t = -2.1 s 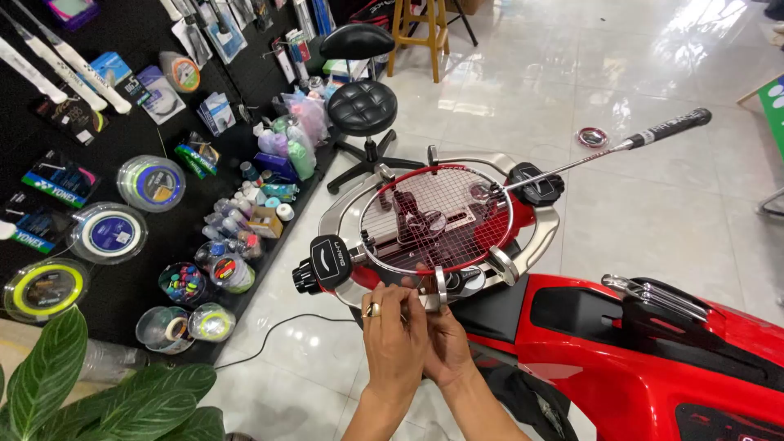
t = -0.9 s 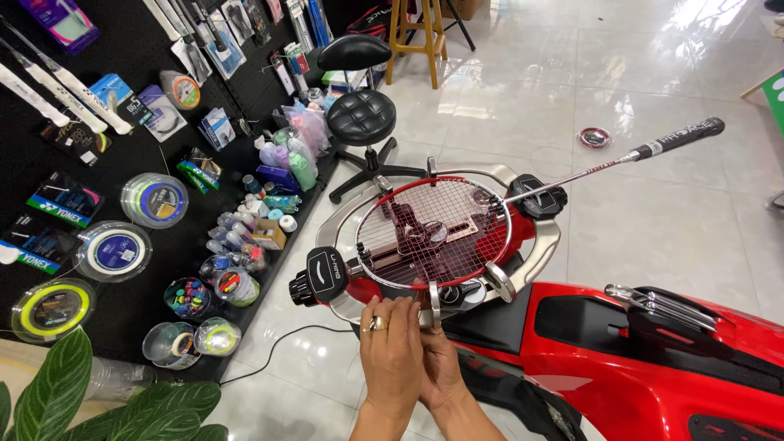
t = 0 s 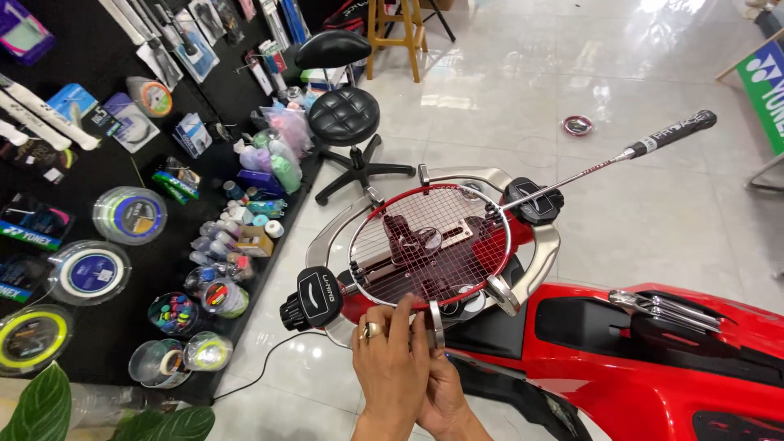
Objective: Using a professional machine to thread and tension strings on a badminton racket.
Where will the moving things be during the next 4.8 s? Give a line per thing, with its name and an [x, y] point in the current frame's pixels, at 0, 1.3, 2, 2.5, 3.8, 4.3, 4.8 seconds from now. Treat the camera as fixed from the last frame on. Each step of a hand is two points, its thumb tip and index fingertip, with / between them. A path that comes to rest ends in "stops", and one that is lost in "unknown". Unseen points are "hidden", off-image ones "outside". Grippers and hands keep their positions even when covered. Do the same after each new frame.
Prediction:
thin racket string: [410, 304] [411, 318] [420, 313] [422, 307] stops
left hand: [417, 316]/[408, 300] [417, 326]/[412, 319] [424, 323]/[417, 317] [431, 329]/[424, 296] unknown
right hand: [419, 354]/[411, 329] [409, 359]/[419, 319] [411, 353]/[416, 315] [411, 361]/[406, 326] [419, 358]/[425, 311] [424, 364]/[427, 316] [421, 352]/[416, 314]

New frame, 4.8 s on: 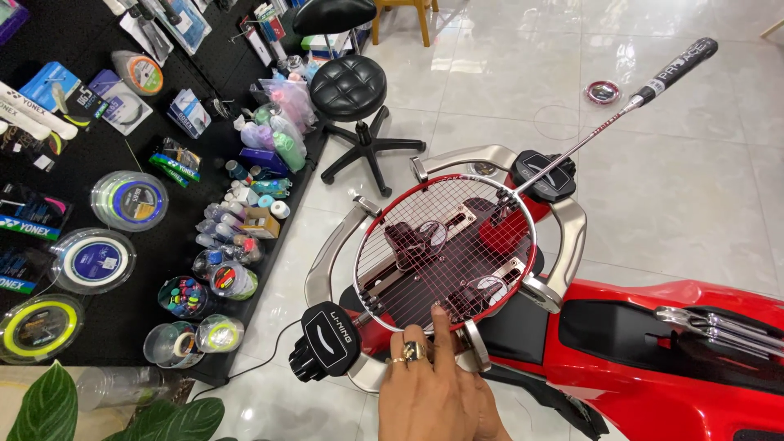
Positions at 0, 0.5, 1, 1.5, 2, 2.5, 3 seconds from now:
thin racket string: [439, 310] [441, 308] [437, 302] [434, 300] [425, 291] [423, 285] [428, 279]
right hand: [434, 364]/[428, 320] [444, 371]/[434, 323] [444, 365]/[429, 334] [448, 368]/[433, 341] [445, 345]/[429, 306] [426, 370]/[414, 325] [442, 440]/[424, 390]

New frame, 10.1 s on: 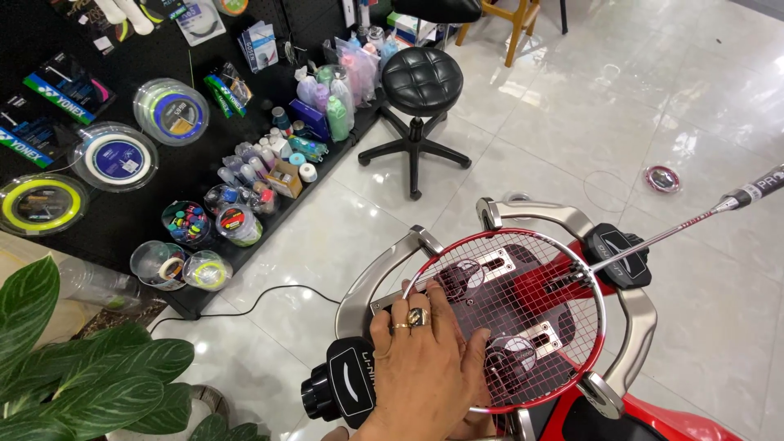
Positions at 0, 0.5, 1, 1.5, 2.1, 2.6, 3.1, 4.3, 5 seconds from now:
red and white badminton racket: [533, 304] [533, 304] [553, 306] [545, 307] [513, 286] [496, 274] [499, 279] [505, 281] [505, 281]
stringing machine turntable with silver mounting arms: [499, 328] [499, 328] [516, 331] [511, 339] [482, 324] [465, 319] [467, 324] stops
left hand: [482, 336]/[430, 287] [487, 332]/[428, 277] [491, 332]/[433, 278] [440, 309]/[427, 269] [417, 279]/[419, 275] [397, 279]/[406, 268] [391, 298]/[382, 280] [392, 287]/[412, 284] [398, 289]/[417, 288]

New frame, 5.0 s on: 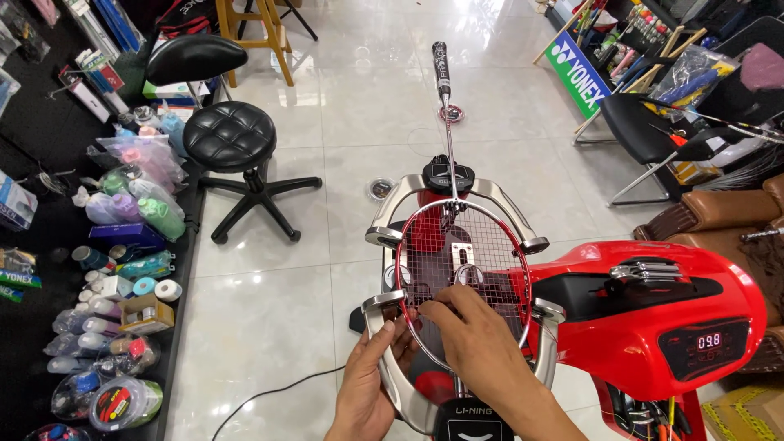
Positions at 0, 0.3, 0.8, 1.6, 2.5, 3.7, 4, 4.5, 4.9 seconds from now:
left hand: [388, 324]/[397, 311] [390, 324]/[400, 312] [391, 326]/[402, 312] [382, 315]/[403, 307] [383, 315]/[399, 306] [377, 314]/[397, 304] stops
right hand: [446, 329]/[426, 306] [444, 314]/[428, 297] [425, 313]/[420, 303] [417, 306]/[407, 301] [424, 312]/[411, 302] [432, 309]/[427, 300] stops

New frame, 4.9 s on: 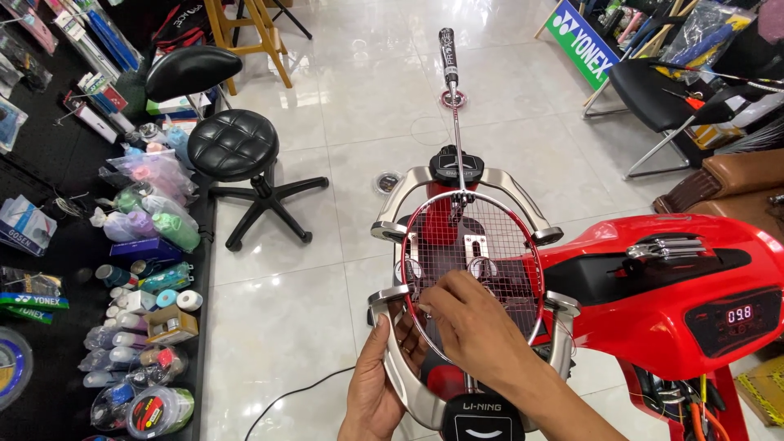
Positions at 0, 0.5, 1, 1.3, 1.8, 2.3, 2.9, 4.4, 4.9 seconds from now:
thin racket string: [418, 306] [419, 306] [418, 306] [417, 306] [415, 307] [420, 303] [419, 303] [406, 309] [481, 303]
left hand: [379, 317]/[400, 304] [379, 319]/[400, 305] [378, 321]/[401, 304] [378, 321]/[400, 304] [378, 319]/[401, 303] [376, 318]/[401, 303] [378, 320]/[401, 304] [403, 316]/[402, 306] [408, 325]/[407, 320]
right hand: [429, 313]/[426, 302] [428, 310]/[430, 305] [427, 311]/[430, 305] [426, 311]/[430, 305] [421, 312]/[424, 307] [425, 306]/[433, 303] [425, 306]/[434, 305] [415, 307]/[428, 303] [588, 305]/[586, 299]

